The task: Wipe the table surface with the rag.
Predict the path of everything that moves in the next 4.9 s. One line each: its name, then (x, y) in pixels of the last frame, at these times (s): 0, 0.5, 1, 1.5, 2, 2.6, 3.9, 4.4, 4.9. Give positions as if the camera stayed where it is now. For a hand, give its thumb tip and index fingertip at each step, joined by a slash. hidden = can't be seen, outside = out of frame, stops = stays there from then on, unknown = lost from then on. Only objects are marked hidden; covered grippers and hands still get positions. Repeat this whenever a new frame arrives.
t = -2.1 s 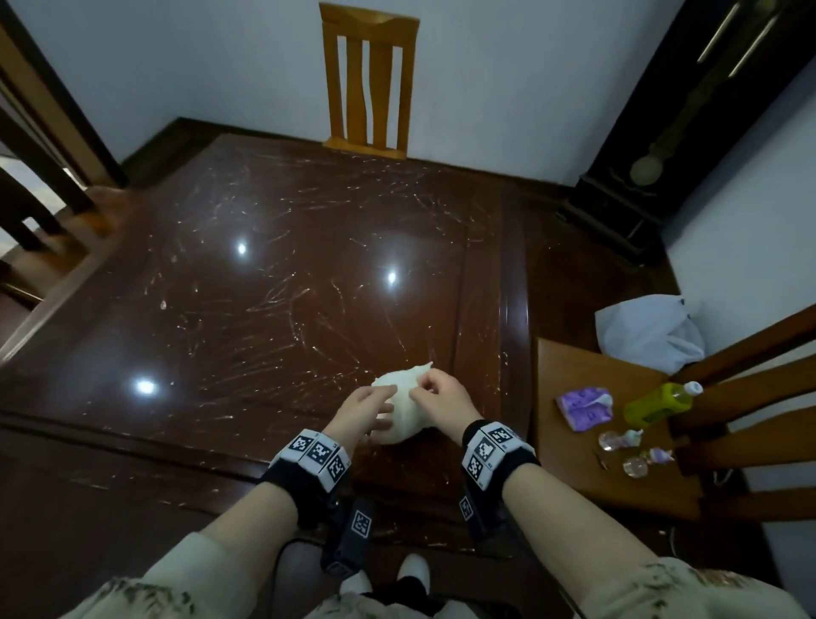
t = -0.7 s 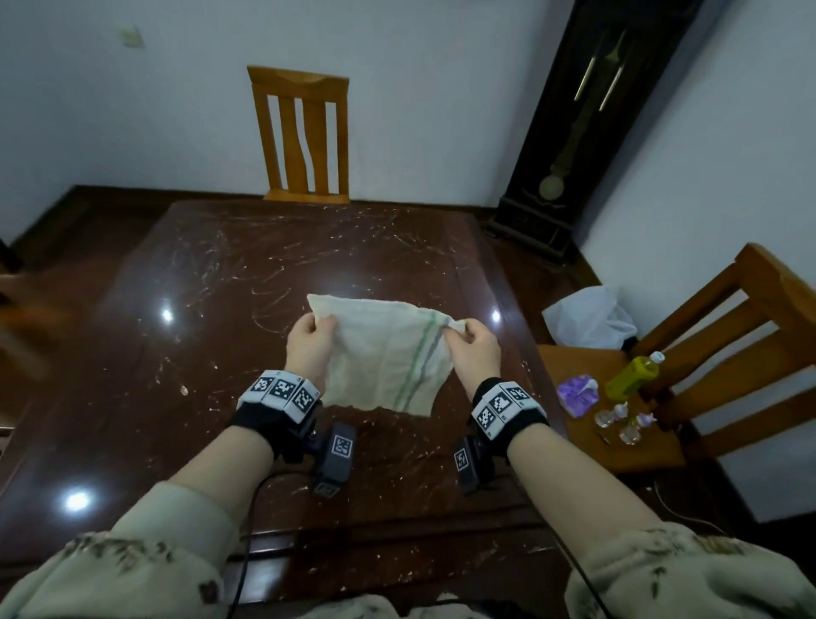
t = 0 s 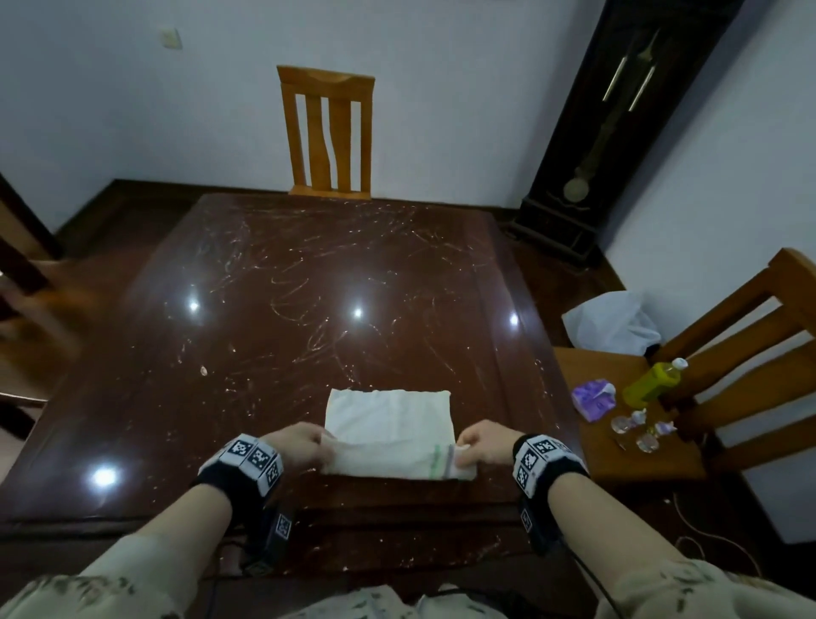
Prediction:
white striped rag: (393, 437) (395, 441) (397, 428) (394, 432) (396, 412) (400, 368) (390, 425) (387, 421) (328, 426)
left hand: (328, 463)/(338, 461) (321, 442)/(334, 448) (330, 418)/(338, 415) (320, 417)/(323, 422) (336, 400)/(338, 399) (331, 385)/(338, 347) (325, 410)/(324, 413) (374, 449)/(368, 419) (305, 451)/(309, 425)
right hand: (455, 462)/(459, 459) (451, 448)/(458, 449) (451, 406)/(453, 414) (451, 409)/(461, 422) (458, 380)/(463, 395) (468, 317)/(470, 332) (444, 384)/(442, 389) (389, 444)/(381, 414) (328, 452)/(324, 420)

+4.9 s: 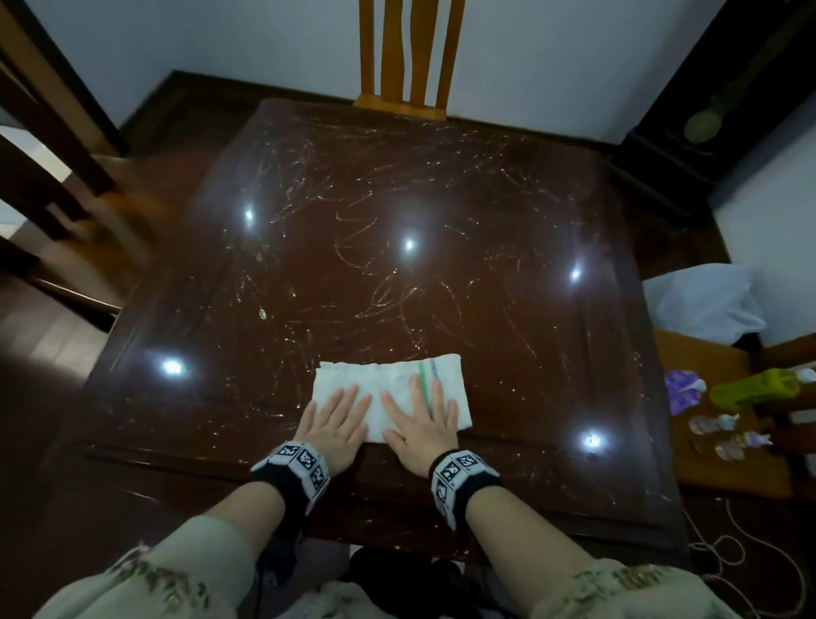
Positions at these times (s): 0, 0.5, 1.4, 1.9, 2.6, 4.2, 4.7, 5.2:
white striped rag: (389, 397) (409, 415) (577, 476) (430, 446) (591, 413) (628, 464) (635, 415) (623, 338)
left hand: (364, 422)/(369, 392) (392, 448)/(391, 412) (560, 505)/(552, 465) (407, 475)/(412, 439) (577, 433)/(574, 403) (632, 509)/(620, 466) (650, 448)/(641, 418) (637, 364)/(625, 338)
right hand: (387, 426)/(385, 389) (408, 444)/(410, 407) (564, 508)/(561, 467) (419, 484)/(424, 442) (595, 434)/(592, 406) (643, 500)/(639, 460) (655, 446)/(646, 415) (642, 361)/(628, 335)

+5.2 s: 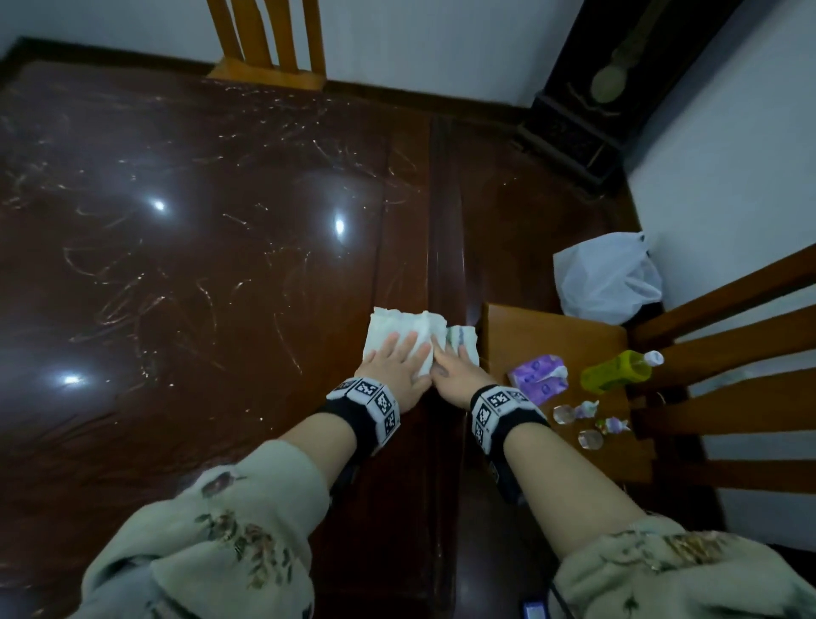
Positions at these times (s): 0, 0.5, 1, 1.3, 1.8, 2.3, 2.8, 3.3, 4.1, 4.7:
white striped rag: (420, 340) (414, 384) (403, 543) (392, 580) (293, 566) (281, 561) (381, 583) (341, 602) (104, 602) (177, 580)
left hand: (425, 372)/(424, 339) (421, 424)/(420, 382) (400, 611)/(415, 545) outside/(392, 584) (266, 594)/(282, 530) (244, 598)/(260, 535) outside/(379, 577) outside/(320, 598) outside/(80, 599) outside/(157, 563)
right hand: (436, 366)/(433, 334) (435, 414)/(430, 379) (427, 590)/(429, 543) outside/(417, 582) (276, 608)/(299, 545) (280, 610)/(290, 545) outside/(410, 577) outside/(341, 584) outside/(98, 586) (180, 606)/(208, 544)

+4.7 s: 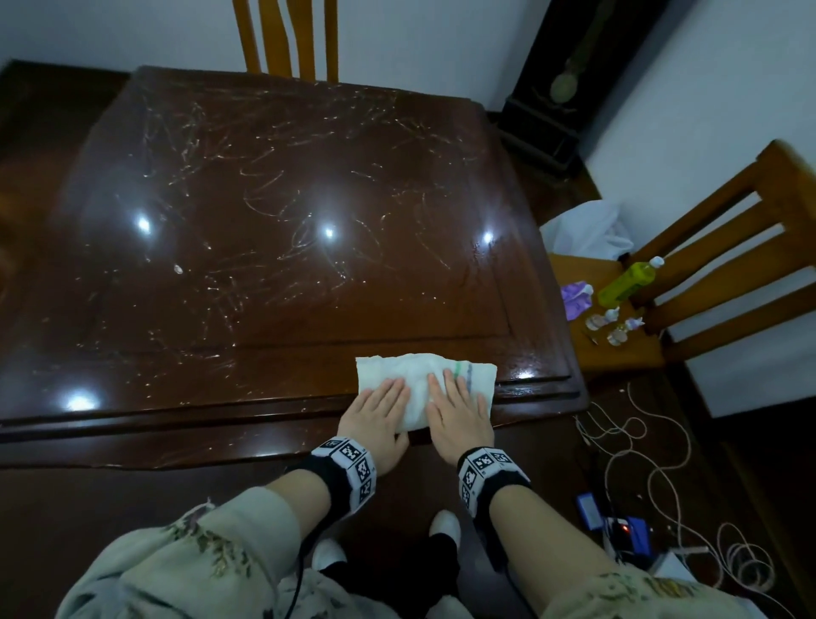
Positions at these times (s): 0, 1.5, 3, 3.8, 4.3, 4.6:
white striped rag: (425, 388) (428, 187) (382, 302) (325, 350) (319, 296) (317, 271)
left hand: (407, 427)/(406, 382) (424, 192)/(416, 186) (354, 300)/(349, 290) (311, 363)/(302, 347) (304, 307)/(301, 293) (297, 281)/(301, 264)
right hand: (434, 401)/(432, 370) (432, 194)/(424, 183) (385, 340)/(378, 301) (327, 364)/(326, 334) (317, 311)/(315, 285) (316, 285)/(312, 259)

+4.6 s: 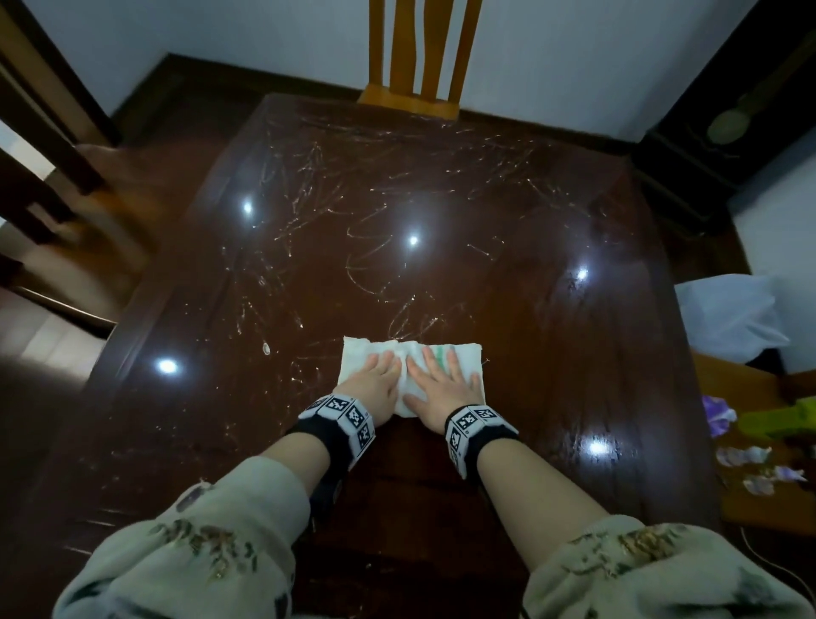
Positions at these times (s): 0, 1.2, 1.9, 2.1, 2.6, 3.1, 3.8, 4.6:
white striped rag: (411, 375) (423, 288) (393, 445) (387, 480) (348, 478) (321, 423) (368, 273) (359, 260)
left hand: (387, 386)/(393, 358) (400, 296)/(410, 273) (368, 471)/(375, 421) (363, 512)/(369, 453) (331, 509)/(327, 464) (288, 445)/(304, 404) (345, 282)/(355, 262) (340, 273)/(348, 249)
right hand: (407, 396)/(407, 358) (417, 306)/(428, 277) (388, 475)/(392, 426) (383, 513)/(384, 460) (333, 510)/(339, 454) (310, 448)/(324, 399) (365, 291)/(367, 258) (349, 278)/(361, 248)

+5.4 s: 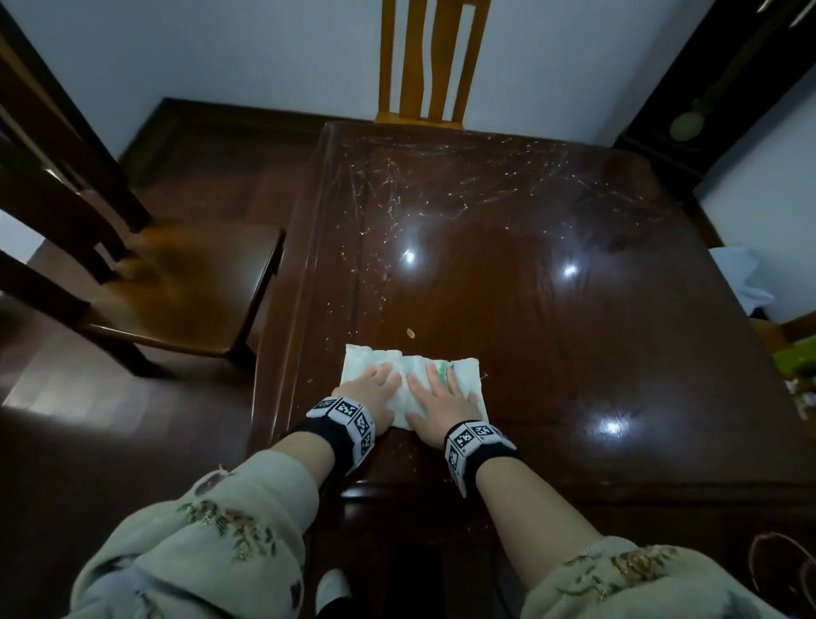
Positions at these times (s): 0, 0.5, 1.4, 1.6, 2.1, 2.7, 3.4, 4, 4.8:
white striped rag: (412, 387) (392, 455) (393, 444) (420, 444) (536, 453) (502, 458) (328, 458) (325, 441) (361, 297)
left hand: (386, 410)/(396, 369) (365, 475)/(374, 431) (384, 475)/(382, 422) (416, 479)/(410, 428) (531, 485)/(519, 435) (481, 479)/(487, 435) (302, 479)/(315, 437) (326, 460)/(324, 420) (368, 307)/(356, 279)
right hand: (411, 411)/(410, 371) (387, 483)/(394, 435) (392, 465)/(393, 426) (421, 474)/(421, 430) (542, 481)/(533, 438) (503, 481)/(497, 438) (323, 482)/(324, 437) (318, 474)/(324, 419) (368, 317)/(362, 285)

